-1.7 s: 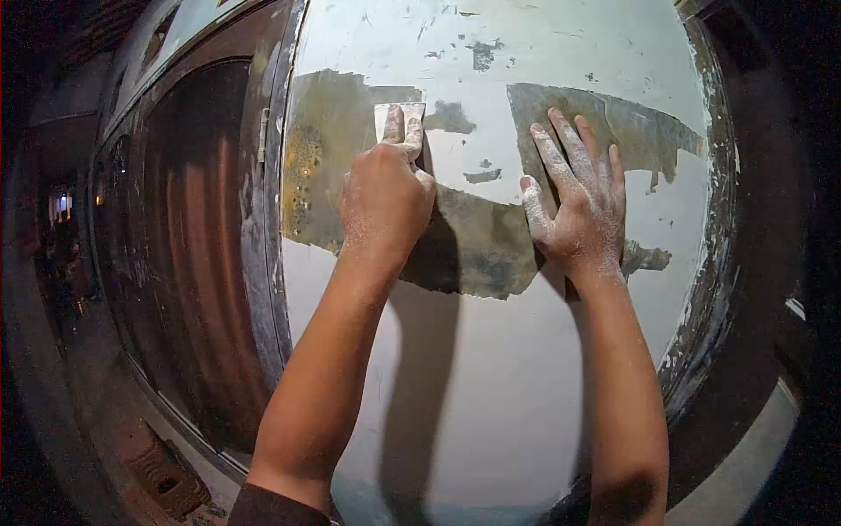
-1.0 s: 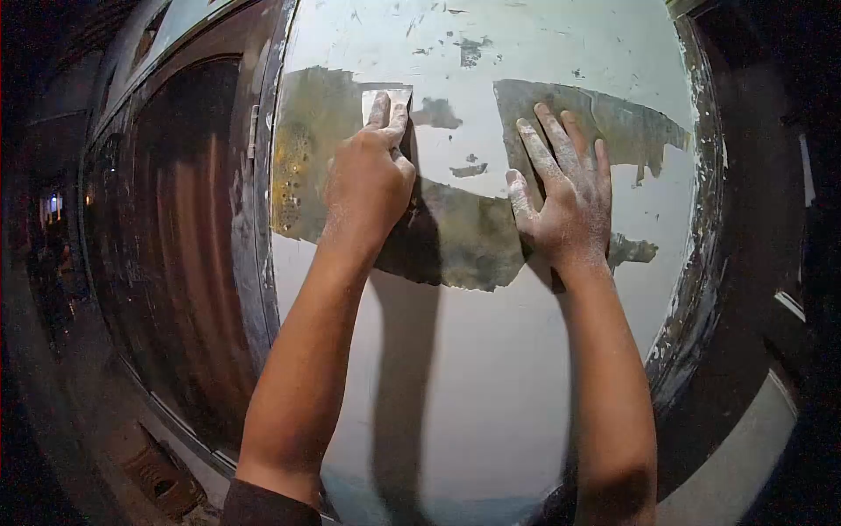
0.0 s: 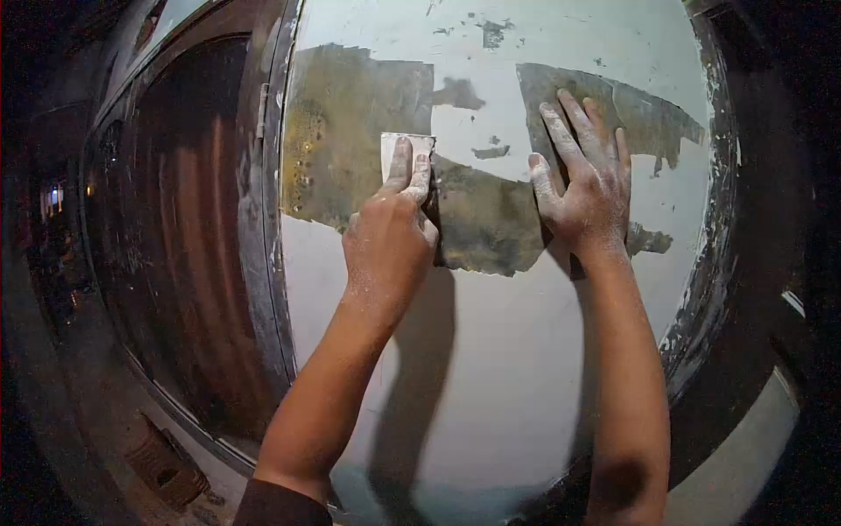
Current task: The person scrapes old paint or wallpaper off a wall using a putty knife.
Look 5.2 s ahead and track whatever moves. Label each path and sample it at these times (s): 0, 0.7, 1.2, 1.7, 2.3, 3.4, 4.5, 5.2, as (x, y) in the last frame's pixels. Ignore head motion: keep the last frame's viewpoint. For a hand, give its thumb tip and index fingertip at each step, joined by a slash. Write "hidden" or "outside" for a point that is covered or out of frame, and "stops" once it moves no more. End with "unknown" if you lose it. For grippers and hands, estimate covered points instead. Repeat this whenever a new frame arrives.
metal putty knife: (405, 168) (407, 137) (403, 189) (408, 168) (409, 145) (410, 173) (408, 201) (412, 182)
left hand: (409, 220)/(418, 171) (411, 185)/(416, 148) (410, 239)/(420, 190) (412, 217)/(421, 187) (418, 186)/(423, 166) (422, 219)/(427, 185) (414, 248)/(429, 186) (413, 240)/(428, 192)

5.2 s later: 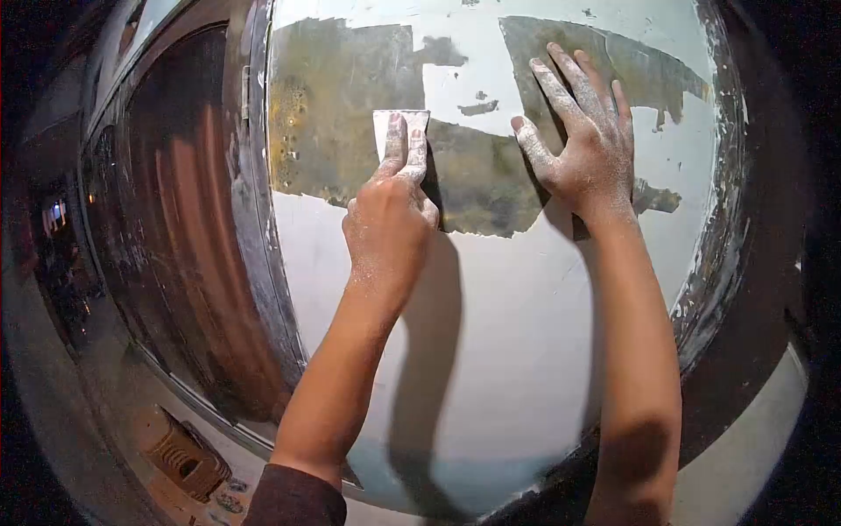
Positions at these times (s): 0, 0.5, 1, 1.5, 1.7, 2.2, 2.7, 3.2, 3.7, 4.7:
metal putty knife: (399, 146) (397, 115) (395, 98) (395, 130) (401, 165) (402, 142) (401, 114) (397, 100) (408, 161) (405, 106)
left hand: (405, 205)/(417, 155) (412, 164)/(411, 145) (397, 145)/(406, 99) (404, 168)/(416, 126) (412, 205)/(425, 152) (410, 196)/(417, 144) (411, 158)/(415, 144) (404, 138)/(414, 127) (425, 214)/(430, 157) (413, 148)/(414, 145)

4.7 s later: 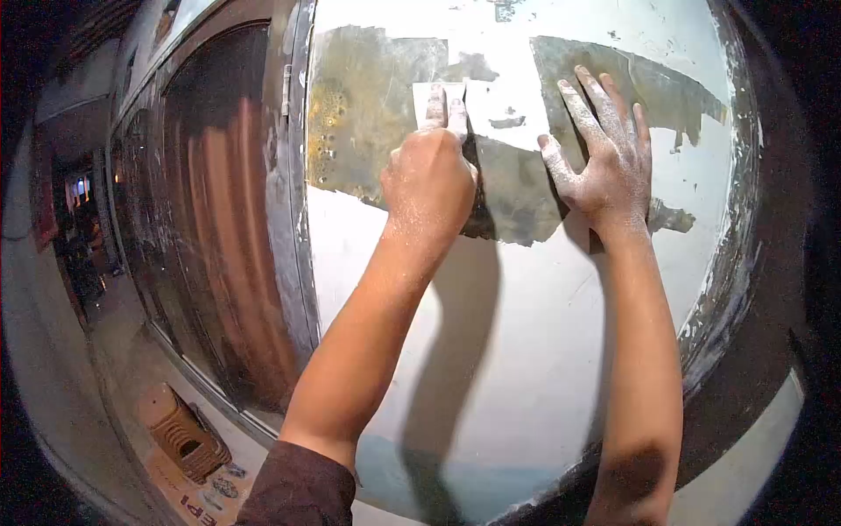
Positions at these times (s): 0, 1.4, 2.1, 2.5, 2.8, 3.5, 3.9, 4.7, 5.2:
metal putty knife: (439, 116) (437, 117) (446, 170) (446, 164) (446, 166) (444, 161) (442, 149) (441, 112) (437, 148)
left hand: (445, 156)/(446, 154) (443, 161)/(449, 150) (454, 214)/(466, 158) (455, 213)/(466, 153) (453, 211)/(463, 153) (453, 212)/(459, 154) (452, 199)/(458, 142) (447, 153)/(451, 131) (447, 191)/(458, 139)

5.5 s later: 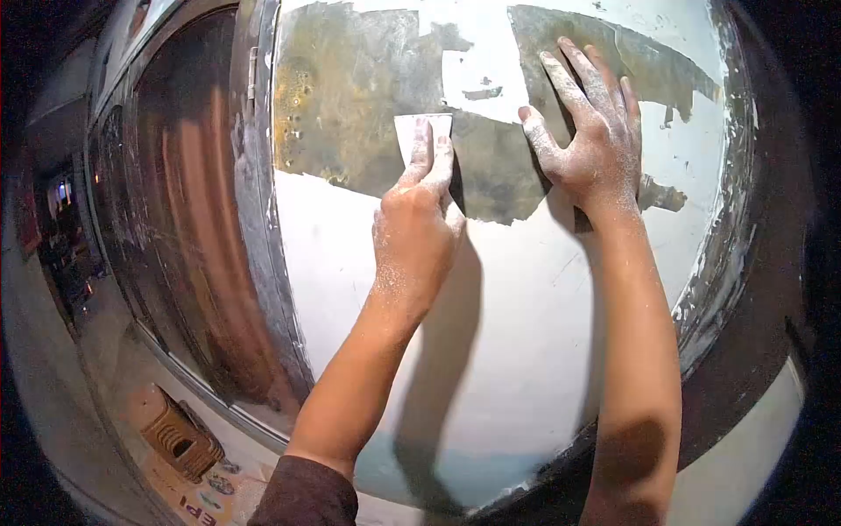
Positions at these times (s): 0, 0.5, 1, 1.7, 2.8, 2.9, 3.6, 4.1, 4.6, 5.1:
metal putty knife: (423, 153) (422, 137) (418, 117) (414, 80) (426, 125) (424, 117) (421, 74) (430, 157) (431, 141) (428, 124)
left hand: (438, 199)/(449, 137) (434, 183)/(441, 124) (428, 168)/(435, 119) (418, 122)/(427, 104) (444, 162)/(447, 141) (435, 163)/(439, 132) (426, 119)/(433, 107) (437, 201)/(448, 142) (448, 186)/(450, 131) (440, 174)/(442, 126)

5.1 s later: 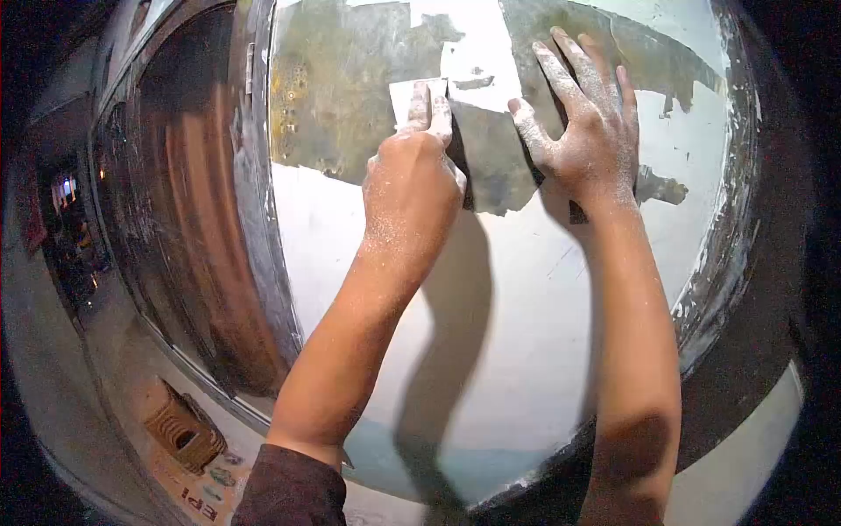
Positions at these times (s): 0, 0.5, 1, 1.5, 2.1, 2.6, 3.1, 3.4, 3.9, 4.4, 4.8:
metal putty knife: (420, 114) (416, 85) (418, 74) (456, 85) (586, 158) (565, 126) (563, 112) (566, 109) (577, 127) (557, 87) (553, 70)
left hand: (432, 165)/(435, 117) (426, 116)/(433, 106) (428, 111)/(442, 71) (449, 63)/(425, 38) (395, 109)/(389, 55) (397, 112)/(387, 58) stops
right hand: (521, 100)/(540, 46) (522, 101)/(542, 44) (525, 97)/(539, 44) (461, 126)/(473, 93) (589, 209)/(585, 149) (564, 169)/(565, 121) (568, 158)/(564, 115) (571, 153)/(569, 123) (578, 175)/(572, 131) (562, 129)/(560, 107) (558, 109)/(559, 84)

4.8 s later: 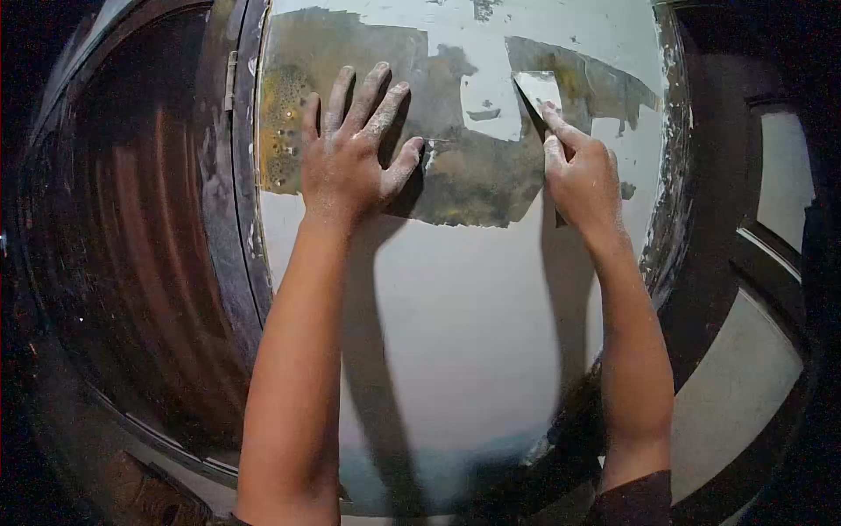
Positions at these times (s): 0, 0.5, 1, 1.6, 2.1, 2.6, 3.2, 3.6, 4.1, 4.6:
metal putty knife: (547, 107) (546, 92) (542, 83) (543, 91) (542, 89) (539, 82) (536, 76) (540, 81) (559, 137) (619, 176)
left hand: (411, 141)/(403, 86) (411, 137)/(406, 85) (408, 144)/(399, 89) (409, 144)/(400, 88) (410, 147)/(401, 91) (410, 147)/(399, 91) (411, 145)/(399, 92) (411, 146)/(399, 92) (409, 146)/(398, 90) (550, 184)/(553, 123)
right hand: (553, 139)/(547, 116) (551, 115)/(540, 93) (543, 105)/(533, 92) (545, 117)/(537, 96) (548, 117)/(540, 89) (541, 108)/(534, 87) (539, 103)/(531, 84) (540, 104)/(533, 93) (562, 168)/(556, 141) (616, 200)/(609, 192)

